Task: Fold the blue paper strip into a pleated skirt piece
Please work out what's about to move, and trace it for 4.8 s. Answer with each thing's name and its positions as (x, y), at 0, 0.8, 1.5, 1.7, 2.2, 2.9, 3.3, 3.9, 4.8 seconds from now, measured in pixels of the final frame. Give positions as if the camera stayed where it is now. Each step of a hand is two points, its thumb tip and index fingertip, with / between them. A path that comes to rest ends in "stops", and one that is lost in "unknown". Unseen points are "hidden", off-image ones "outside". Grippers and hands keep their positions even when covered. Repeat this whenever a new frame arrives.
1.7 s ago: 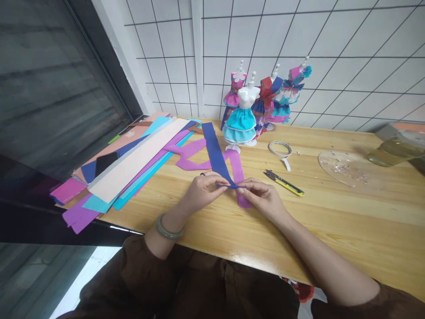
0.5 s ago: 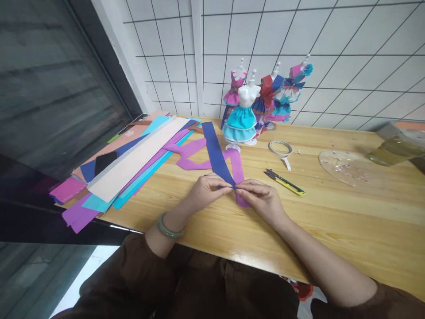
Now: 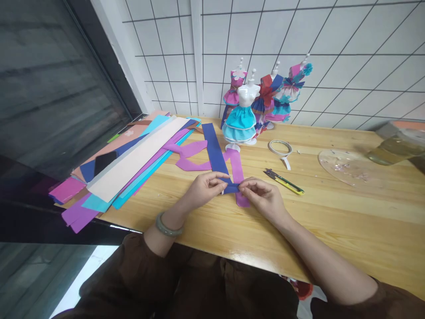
left hand: (228, 186)/(231, 179) (226, 185)/(230, 183) (228, 187)/(229, 181) (228, 187)/(229, 181) (230, 187)/(228, 184) (231, 188)/(232, 185) (233, 189)/(233, 185) (233, 190)/(235, 187) (233, 190)/(235, 190)
right hand: (243, 190)/(240, 188) (241, 189)/(239, 184) (241, 190)/(236, 183) (242, 188)/(238, 181) (240, 193)/(234, 190) (237, 194)/(233, 188) (240, 191)/(235, 195) (237, 192)/(234, 191) (236, 194)/(233, 195)

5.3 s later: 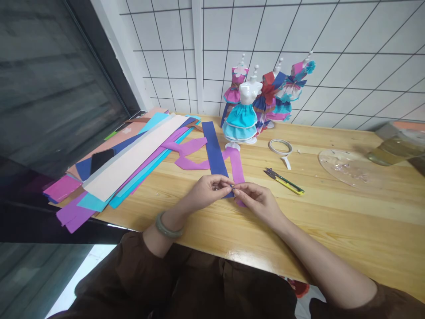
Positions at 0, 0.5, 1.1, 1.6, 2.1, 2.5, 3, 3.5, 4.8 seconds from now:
left hand: (233, 190)/(235, 185) (228, 183)/(231, 180) (227, 186)/(230, 185) (229, 186)/(229, 181) (229, 185)/(229, 180) (227, 184)/(229, 181) (228, 185)/(228, 183) (228, 186)/(230, 177) (231, 189)/(230, 191)
right hand: (237, 193)/(232, 190) (246, 184)/(241, 185) (247, 183)/(243, 182) (243, 188)/(240, 180) (243, 188)/(239, 184) (243, 189)/(238, 186) (243, 189)/(239, 184) (242, 190)/(237, 187) (237, 192)/(233, 189)

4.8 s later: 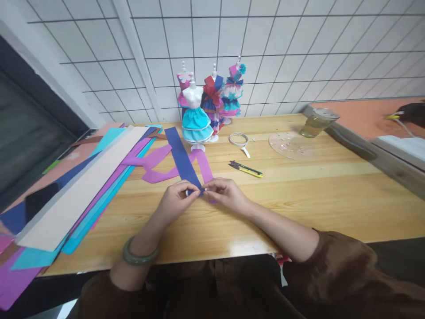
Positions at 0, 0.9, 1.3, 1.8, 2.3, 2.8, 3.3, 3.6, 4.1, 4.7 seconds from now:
left hand: (198, 192)/(200, 194) (198, 193)/(200, 194) (196, 192)/(196, 186) (195, 192)/(196, 189) (193, 191)/(195, 187) (191, 190)/(195, 186) (193, 190)/(195, 188) (195, 190)/(193, 185) (199, 196)/(203, 190) (199, 194)/(204, 195)
right hand: (205, 193)/(201, 190) (204, 194)/(202, 193) (207, 190)/(205, 190) (208, 190)/(205, 188) (210, 190)/(205, 183) (212, 189)/(206, 185) (209, 191)/(206, 189) (209, 191)/(206, 188) (209, 194)/(201, 181) (207, 194)/(200, 181)

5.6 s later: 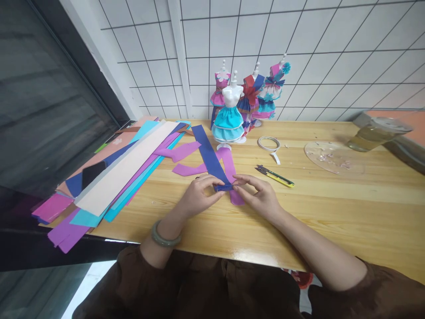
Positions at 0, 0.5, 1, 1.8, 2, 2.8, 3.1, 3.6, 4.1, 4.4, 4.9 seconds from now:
left hand: (224, 192)/(227, 186) (219, 187)/(222, 186) (217, 186)/(223, 187) (222, 189)/(223, 185) (221, 189)/(222, 185) (220, 187)/(221, 184) (219, 186)/(221, 185) (221, 187)/(222, 187) (225, 193)/(226, 180) (225, 190)/(227, 191) (224, 189)/(226, 189)
right hand: (238, 189)/(233, 176) (237, 188)/(233, 177) (237, 187)/(232, 186) (235, 189)/(231, 184) (235, 189)/(230, 184) (235, 188)/(230, 186) (235, 188)/(230, 186) (235, 188)/(232, 188) (233, 191)/(229, 192) stops

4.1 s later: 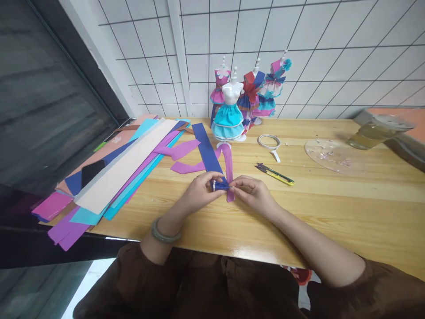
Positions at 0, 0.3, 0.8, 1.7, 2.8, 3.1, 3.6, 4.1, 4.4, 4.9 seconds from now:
left hand: (224, 191)/(226, 178) (224, 188)/(227, 189) (223, 187)/(226, 187) (220, 187)/(220, 184) (218, 185)/(220, 182) (218, 185)/(221, 183) (222, 186)/(220, 184) (225, 191)/(228, 189) (225, 190)/(228, 191) (224, 187)/(227, 188)
right hand: (233, 189)/(228, 190) (232, 190)/(226, 189) (233, 189)/(228, 189) (235, 187)/(231, 179) (237, 186)/(232, 182) (236, 186)/(232, 183) (234, 188)/(231, 187) (234, 190)/(229, 184) (231, 195)/(226, 184) (234, 189)/(229, 189)

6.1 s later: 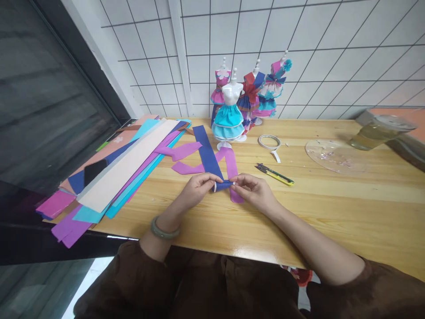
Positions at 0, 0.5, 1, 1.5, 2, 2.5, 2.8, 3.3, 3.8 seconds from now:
left hand: (216, 181)/(222, 182) (221, 187)/(221, 181) stops

